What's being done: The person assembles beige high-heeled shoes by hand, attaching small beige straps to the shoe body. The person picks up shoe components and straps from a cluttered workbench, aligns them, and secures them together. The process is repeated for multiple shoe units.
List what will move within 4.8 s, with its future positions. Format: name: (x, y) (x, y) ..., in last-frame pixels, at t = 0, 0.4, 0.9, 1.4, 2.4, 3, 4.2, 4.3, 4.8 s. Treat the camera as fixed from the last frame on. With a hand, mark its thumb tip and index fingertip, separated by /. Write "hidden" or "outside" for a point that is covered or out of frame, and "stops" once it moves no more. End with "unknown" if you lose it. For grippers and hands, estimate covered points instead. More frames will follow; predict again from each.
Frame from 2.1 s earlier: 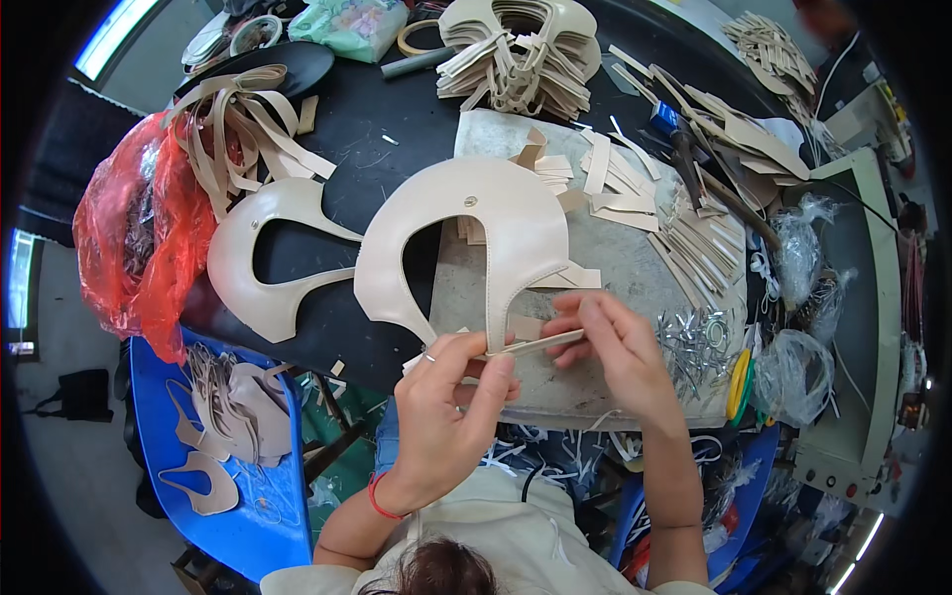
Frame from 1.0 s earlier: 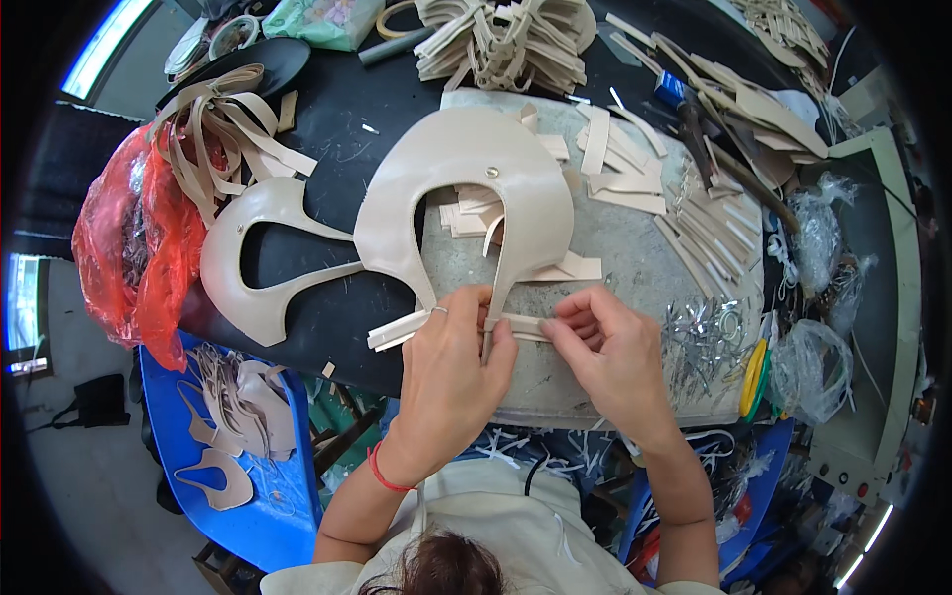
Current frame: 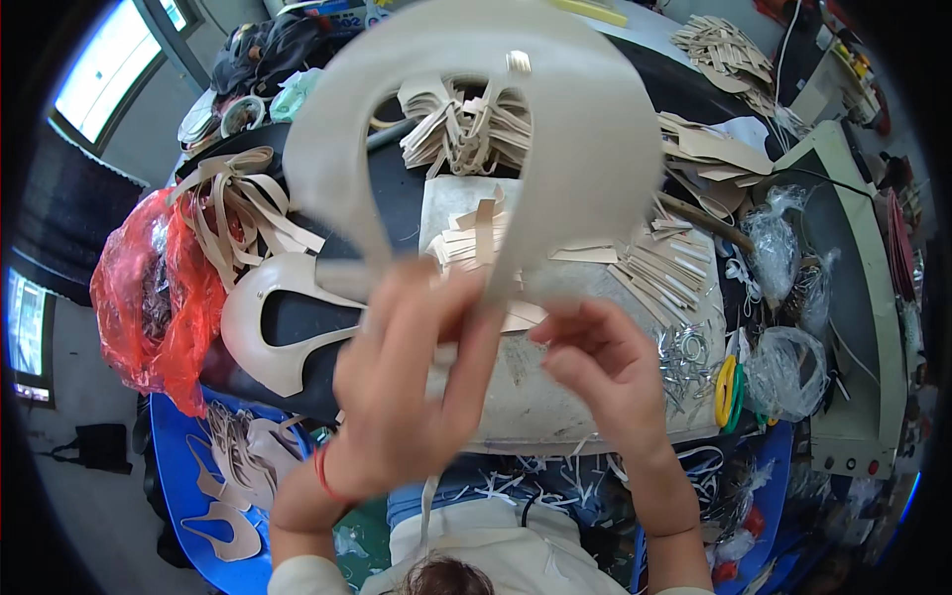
beige leather shoe upper: (491, 74) (477, 66) stops
thin beige strap: hidden hidden hidden (502, 397) (476, 384) (477, 396) (488, 391) (487, 390) (474, 385)
left hand: (485, 311)/(476, 277) (488, 100)/(462, 86) (522, 417)/(533, 392) (522, 411)/(528, 405) (470, 386)/(483, 375) (473, 399)/(487, 391) (489, 397)/(500, 388) (489, 397)/(500, 388) (468, 388)/(480, 377)
right hand: (547, 353)/(547, 309) (654, 311)/(654, 298) (645, 312)/(645, 300) (554, 416)/(549, 400) (621, 412)/(620, 391) (605, 454)/(600, 438) (540, 425)/(536, 406) (537, 423)/(535, 406) (510, 413)/(509, 377)

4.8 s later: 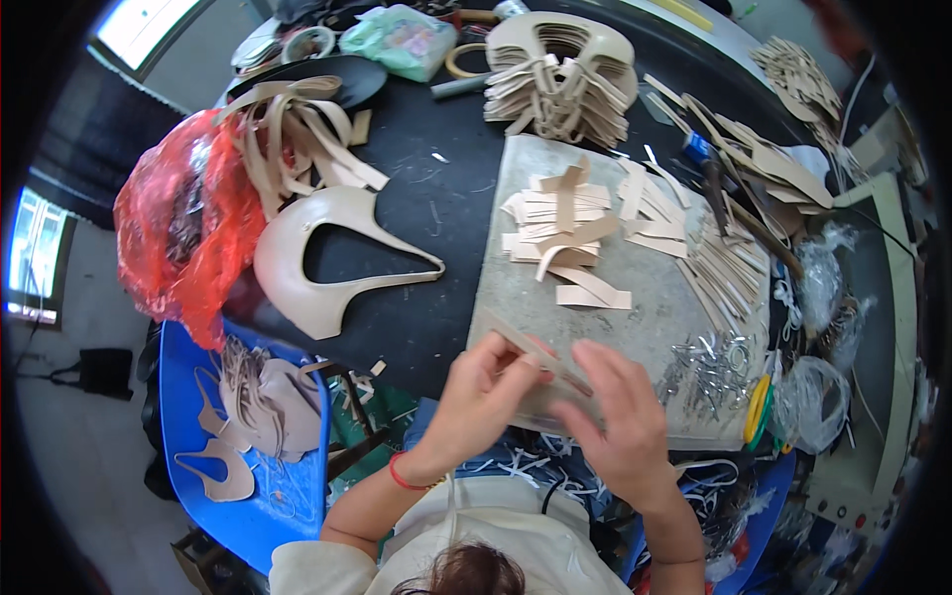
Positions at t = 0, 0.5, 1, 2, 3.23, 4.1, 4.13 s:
beige leather shoe upper: (306, 260) (297, 259) (462, 365) (461, 365) (466, 378) (431, 343) (432, 342)
thin beige strap: (538, 354) (540, 339) (523, 372) (554, 406) (552, 403) (507, 355) (507, 353)
wide beige leather strip: (586, 283) (586, 283) (586, 283) (586, 283) (586, 283) (573, 368) (565, 380)
left hand: (531, 357)/(542, 347) (344, 317)/(348, 288) (526, 396)/(523, 357) (520, 398)/(527, 378) (544, 408)/(534, 392) (470, 361)/(475, 344) (470, 362)/(475, 345)
right hand: (570, 390)/(582, 352) (569, 364)/(554, 343) (562, 387)/(557, 373) (550, 412)/(575, 387) (559, 409)/(564, 399) (608, 384)/(615, 366) (603, 390)/(609, 372)

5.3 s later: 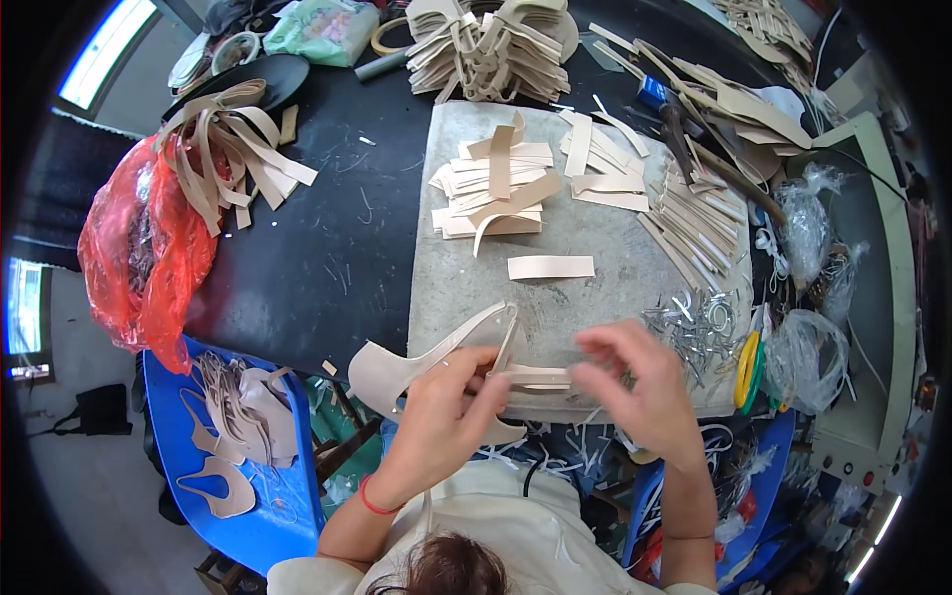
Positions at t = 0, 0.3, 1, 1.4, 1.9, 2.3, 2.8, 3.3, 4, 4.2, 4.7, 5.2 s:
beige leather shoe upper: (419, 364) (402, 371) (247, 258) (259, 276) stops
thin beige strap: (533, 378) (509, 401) (350, 270) (360, 277) stops
wide beige leather strip: (535, 378) (478, 347) (351, 274) (364, 281) stops
thin beige strap: hidden hidden hidden hidden (521, 344) (519, 371) (474, 340) (494, 347) (520, 353) (514, 343) (505, 341) (478, 316)
left hand: (502, 377)/(501, 357) (467, 404)/(475, 375) (314, 258)/(321, 243) (340, 282)/(340, 252) (544, 370)/(550, 363) (537, 383)/(533, 375) (467, 342)/(478, 326) (484, 348)/(500, 337) (512, 355)/(527, 345) (509, 350)/(522, 342) (504, 347)/(519, 339) (476, 324)/(495, 311)
right hand: (575, 374)/(586, 346) (494, 413)/(506, 406) (679, 240)/(683, 230) (714, 246)/(717, 237) (579, 373)/(579, 359) (568, 385)/(564, 367) (623, 374)/(622, 358) (679, 366)/(683, 354) (623, 367)/(623, 354) (582, 389)/(581, 373) (568, 387)/(568, 371) (646, 364)/(656, 340)

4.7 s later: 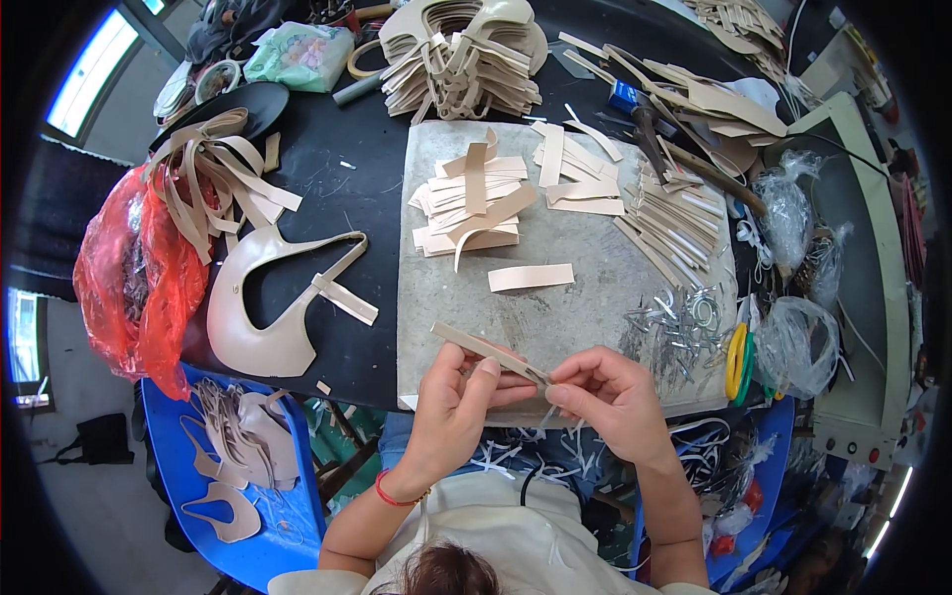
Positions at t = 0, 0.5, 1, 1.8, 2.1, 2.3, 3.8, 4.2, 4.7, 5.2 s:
beige leather shoe upper: (250, 305) (250, 305) (250, 305) (290, 329) (305, 326) (299, 326) (316, 329) (314, 326) (322, 327) (301, 319)
thin beige strap: (345, 297) (345, 297) (345, 297) (326, 404) (323, 435) hidden hidden hidden hidden hidden
thin beige strap: (491, 353) (463, 330) (518, 312) (322, 365) (352, 362) (371, 385) (401, 434) (400, 427) (387, 429) (372, 406)
wide beige leather strip: (531, 277) (531, 277) (531, 277) (531, 277) (531, 277) (531, 277) (531, 277) (531, 277) (531, 277) (491, 334)
left hand: (490, 359)/(504, 350) (461, 338)/(479, 325) (340, 293)/(328, 265) (352, 451)/(325, 400) (379, 421)/(340, 396) (362, 427)/(339, 394) (371, 445)/(377, 430) (371, 439)/(379, 429) (379, 436)/(382, 435) (349, 420)/(351, 412)
right hand: (555, 393)/(555, 378) (632, 365)/(640, 342) (557, 336)/(547, 314) (347, 381)/(343, 380) (368, 377)/(363, 366) (398, 394)/(388, 375) (391, 439)/(393, 415) (399, 433)/(402, 410) (400, 433)/(395, 400) (521, 347)/(513, 314)

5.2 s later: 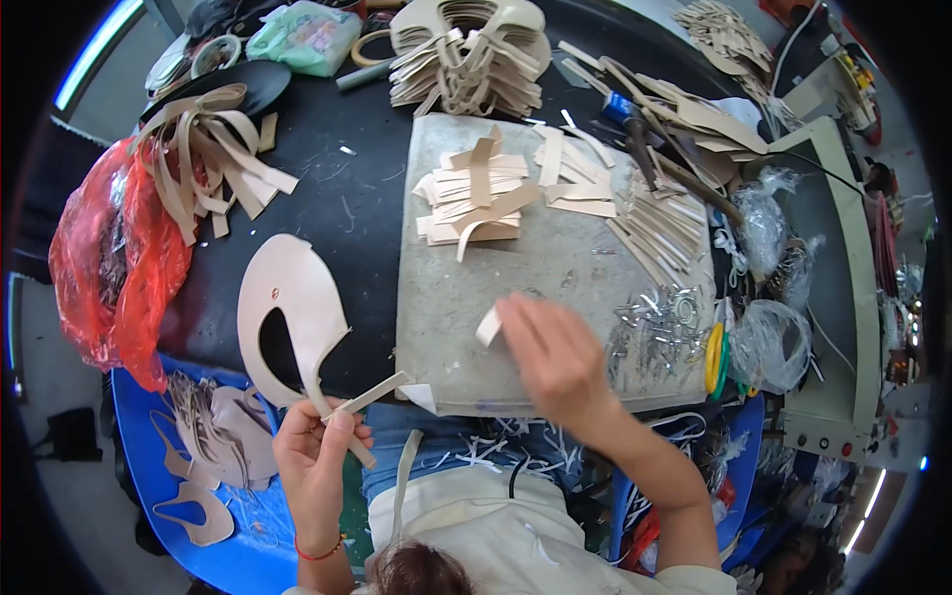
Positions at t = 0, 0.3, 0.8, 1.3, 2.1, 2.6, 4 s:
beige leather shoe upper: (292, 305) (342, 293) (381, 286) (385, 282) (383, 88) (464, 9) (470, 9)
thin beige strap: (369, 396) (431, 395) (491, 362) (495, 361) (496, 290) hidden hidden
wide beige leather strip: (491, 324) (482, 363) (492, 359) (498, 360) hidden hidden hidden
left hand: (345, 410)/(346, 403) (400, 404)/(398, 387) (469, 377)/(458, 362) (467, 369)/(456, 360) (452, 303)/(447, 264) (488, 41)/(474, 19) (555, 332)/(561, 323)
right hand: (518, 339)/(513, 305) (525, 358)/(520, 334) (524, 352)/(523, 342) (547, 344)/(564, 320) (546, 316)/(542, 272) (664, 293)/(663, 281) (591, 333)/(587, 317)

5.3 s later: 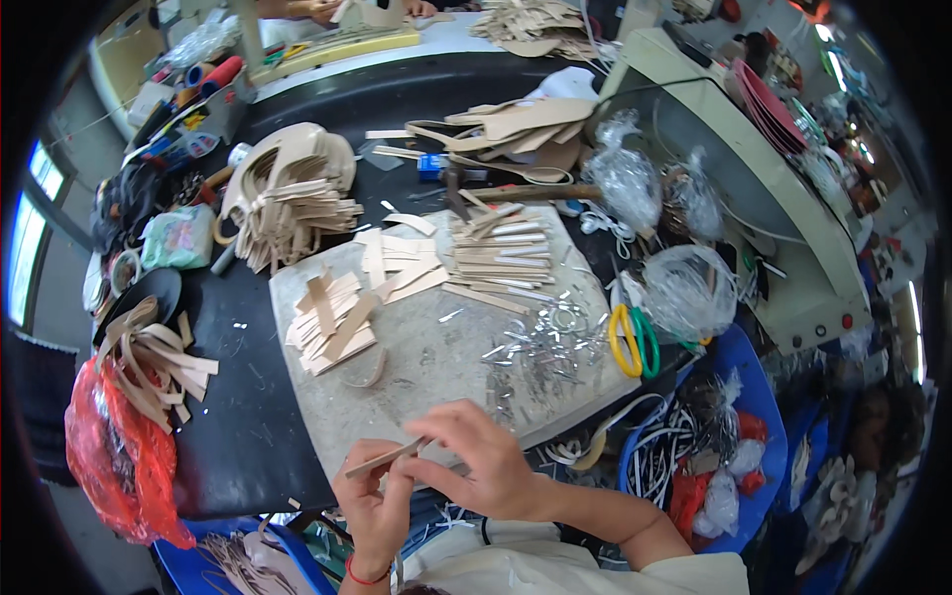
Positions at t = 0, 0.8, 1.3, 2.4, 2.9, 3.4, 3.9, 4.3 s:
thin beige strap: (384, 458) (362, 444) (381, 421) (350, 416) (325, 402) (352, 437) (387, 431) (432, 141)
left hand: (400, 457)/(401, 452) (352, 446)/(359, 437) (376, 428)/(380, 411) (376, 425)/(349, 397) (313, 430)/(303, 404) (306, 425)/(305, 413) (359, 481)/(356, 466) outside
right hand: (420, 452)/(416, 428) (584, 402)/(580, 385) (542, 392)/(538, 375) (445, 432)/(439, 394) (367, 421)/(341, 403) (391, 452)/(379, 439) (416, 448)/(411, 432) (436, 164)/(431, 171)

